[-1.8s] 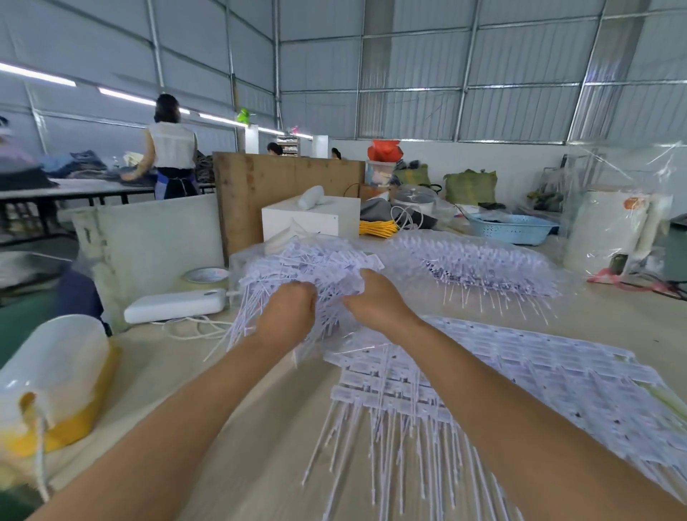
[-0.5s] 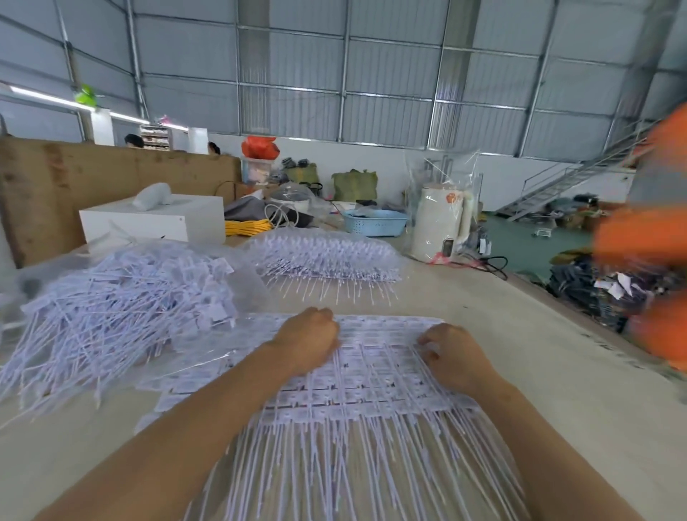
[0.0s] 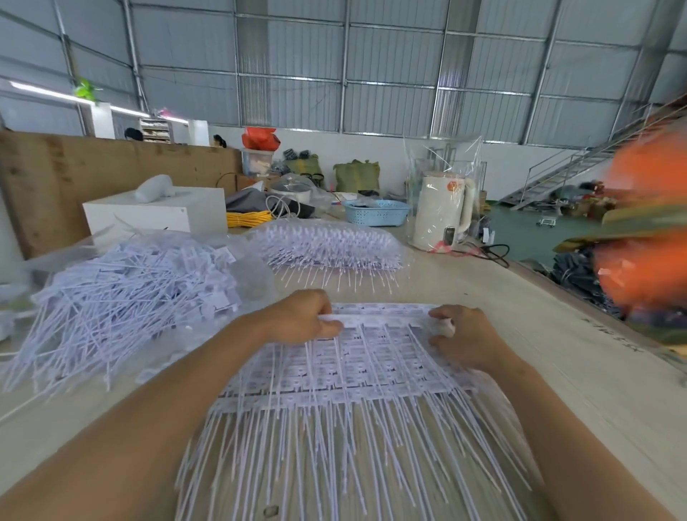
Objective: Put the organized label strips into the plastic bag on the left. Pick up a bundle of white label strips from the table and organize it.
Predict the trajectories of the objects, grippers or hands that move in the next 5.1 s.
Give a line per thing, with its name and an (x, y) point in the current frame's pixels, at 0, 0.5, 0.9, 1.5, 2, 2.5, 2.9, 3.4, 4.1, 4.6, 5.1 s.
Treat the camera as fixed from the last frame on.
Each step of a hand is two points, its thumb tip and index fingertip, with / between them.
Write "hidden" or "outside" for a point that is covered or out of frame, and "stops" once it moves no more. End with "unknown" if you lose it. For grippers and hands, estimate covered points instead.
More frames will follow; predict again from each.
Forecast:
bundle of white label strips: (378, 322) (381, 335) (422, 325) (422, 316) (420, 319) (410, 315) (402, 321) (396, 317) (383, 322) (391, 328) (384, 320)
left hand: (345, 325)/(329, 320) (340, 337)/(337, 325) (432, 322)/(422, 334) (426, 308)/(407, 321) (416, 316)/(409, 326) (404, 317)/(404, 321) (400, 324)/(402, 315) (401, 320)/(381, 328) (385, 319)/(370, 331) (373, 332)/(381, 330) (372, 330)/(362, 341)
right hand: (430, 335)/(429, 311) (427, 344)/(425, 322) (431, 319)/(425, 305) (427, 318)/(424, 324) (441, 318)/(439, 326) (414, 300)/(415, 305) (402, 308)/(402, 318) (402, 313)/(397, 316) (446, 296)/(444, 298) (384, 305)/(383, 312) (384, 314)/(382, 308)

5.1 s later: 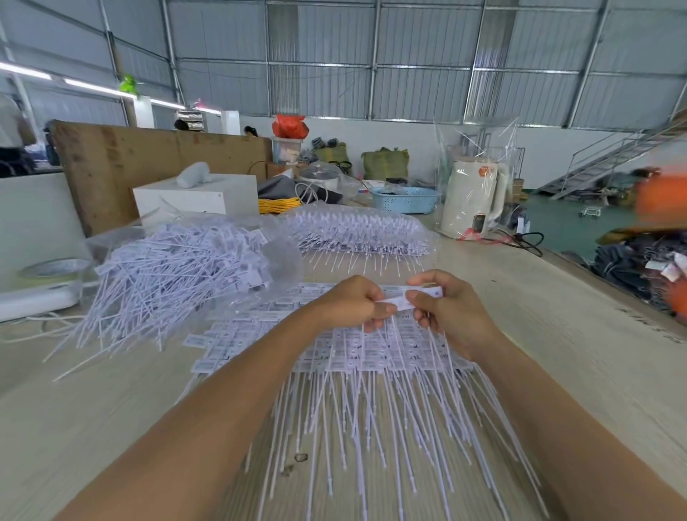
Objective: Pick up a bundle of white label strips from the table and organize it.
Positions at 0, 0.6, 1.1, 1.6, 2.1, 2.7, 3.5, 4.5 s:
bundle of white label strips: (408, 299) (406, 296) (452, 288) (409, 295) (406, 295) (479, 264) (413, 288) (413, 281)
left hand: (396, 308)/(386, 318) (394, 298)/(386, 308) (385, 302)/(387, 313) (408, 303)/(406, 273) (388, 292)/(385, 304) (348, 288)/(331, 292) (377, 291)/(395, 273) (388, 273)/(394, 278)
right hand: (409, 293)/(406, 287) (407, 295)/(410, 299) (443, 270)/(440, 271) (400, 286)/(401, 290) (402, 293)/(396, 291) (459, 258)/(460, 254) (408, 286)/(406, 283) (404, 281)/(411, 280)

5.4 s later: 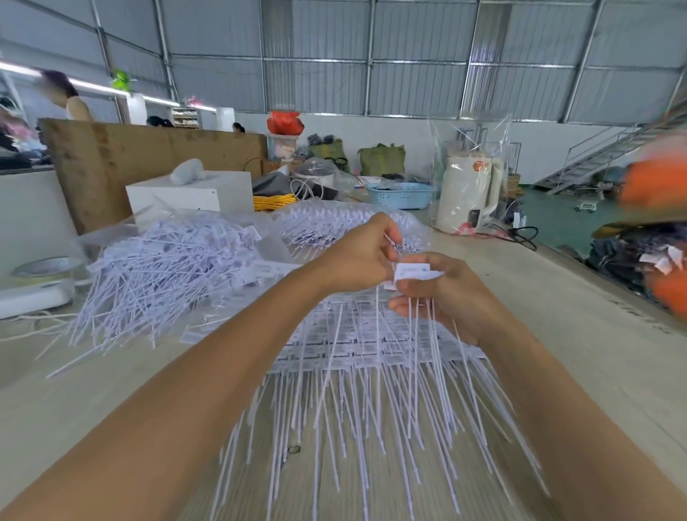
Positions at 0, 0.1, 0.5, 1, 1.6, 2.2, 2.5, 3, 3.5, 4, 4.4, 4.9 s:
bundle of white label strips: (412, 279) (413, 282) (410, 284) (415, 257) (409, 286) (404, 286) (402, 284) (429, 264) (446, 271) (413, 293) (413, 288) (415, 296)
left hand: (386, 266)/(399, 244) (388, 266)/(393, 244) (386, 273)/(380, 288) (365, 278)/(354, 286) (374, 289)/(389, 299) (380, 288)/(378, 293) (371, 282)/(377, 287) (379, 261)/(375, 270) (369, 295)/(368, 305) (372, 293)/(393, 284) (379, 259)/(378, 278) (371, 288)/(365, 302)
right hand: (395, 284)/(393, 272) (400, 288)/(396, 275) (399, 293)/(401, 283) (394, 263)/(400, 262) (394, 294)/(397, 285) (390, 298)/(396, 288) (389, 288)/(393, 282) (413, 265)/(419, 258) (427, 250)/(428, 242) (394, 293)/(397, 283) (397, 285)/(402, 273) (402, 294)/(406, 288)

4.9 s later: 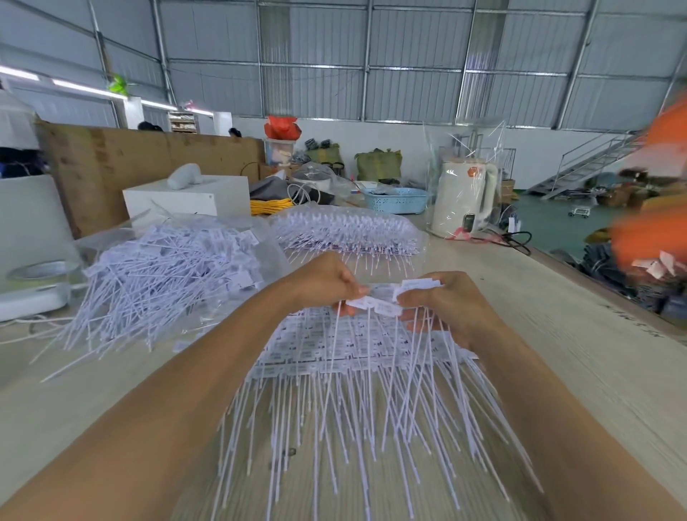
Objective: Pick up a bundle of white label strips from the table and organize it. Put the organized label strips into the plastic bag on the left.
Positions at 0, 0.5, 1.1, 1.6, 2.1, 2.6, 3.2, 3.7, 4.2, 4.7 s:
bundle of white label strips: (410, 301) (451, 287) (383, 279) (233, 290) (165, 276) hidden hidden hidden hidden hidden
bundle of white label strips: hidden hidden hidden hidden hidden hidden hidden (371, 338) (391, 310) (388, 307)
left hand: (367, 292)/(361, 307) (478, 347)/(475, 341) (390, 288)/(389, 312) (221, 313)/(217, 336) (142, 279)/(134, 289) (197, 259)/(185, 250) (229, 249)/(217, 245) (351, 329)/(335, 329) (398, 309)/(384, 303) (381, 300)/(373, 311)
right hand: (397, 299)/(401, 292) (425, 253)/(432, 250) (392, 240)/(384, 238) (229, 264)/(233, 272) (174, 285)/(194, 267) (232, 286)/(255, 243) (236, 292)/(251, 233) (407, 319)/(400, 321) (406, 301)/(391, 301) (388, 307)/(388, 310)

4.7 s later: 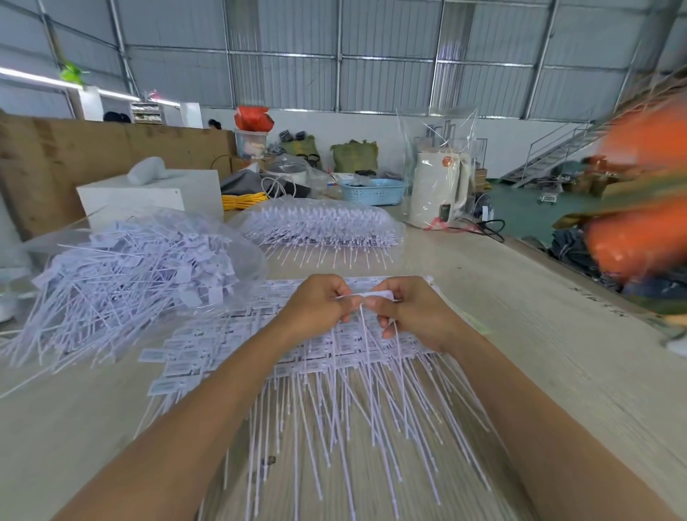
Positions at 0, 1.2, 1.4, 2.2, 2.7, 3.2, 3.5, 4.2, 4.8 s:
bundle of white label strips: (367, 301) (368, 302) (367, 294) (445, 257) (375, 295) (376, 299) (397, 292) (193, 286) (181, 269)
left hand: (360, 294)/(352, 306) (351, 303)/(365, 311) (356, 297)/(359, 280) (357, 284)/(343, 294) (357, 271)/(351, 292) (360, 264)/(368, 287) (397, 311)/(392, 321) (175, 312)/(181, 323) (153, 260)/(157, 265)
right hand: (367, 301)/(367, 304) (359, 293)/(362, 294) (367, 288)/(367, 288) (433, 250)/(436, 256) (367, 277)/(371, 276) (361, 277)/(357, 270) (394, 258)/(391, 257) (198, 265)/(194, 267) (204, 263)/(243, 217)

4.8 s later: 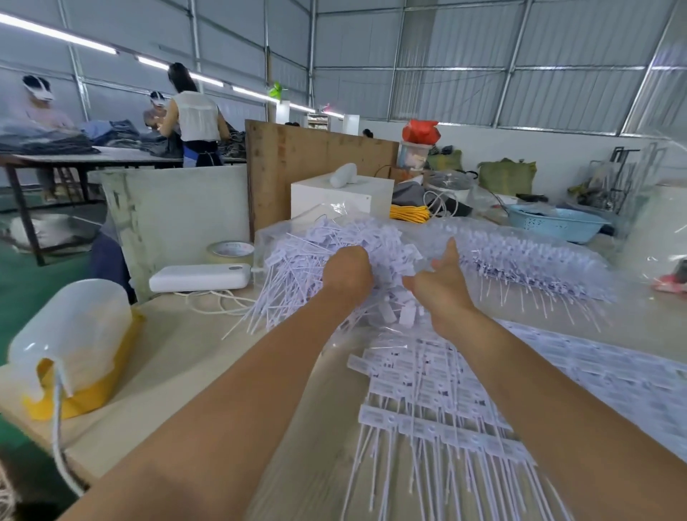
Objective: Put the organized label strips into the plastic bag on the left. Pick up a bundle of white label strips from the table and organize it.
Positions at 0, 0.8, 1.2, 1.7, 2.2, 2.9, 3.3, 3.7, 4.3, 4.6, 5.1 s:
bundle of white label strips: hidden hidden (628, 374) (665, 356) outside outside outside outside outside outside outside
left hand: (357, 264)/(356, 268) (561, 394)/(555, 415) (569, 355)/(531, 357) (604, 336)/(594, 347) outside outside (673, 412)/outside outside outside (681, 379)/outside (647, 410)/(674, 406)
right hand: (406, 279)/(452, 238) (668, 371)/(645, 357) outside outside outside outside outside outside outside outside outside

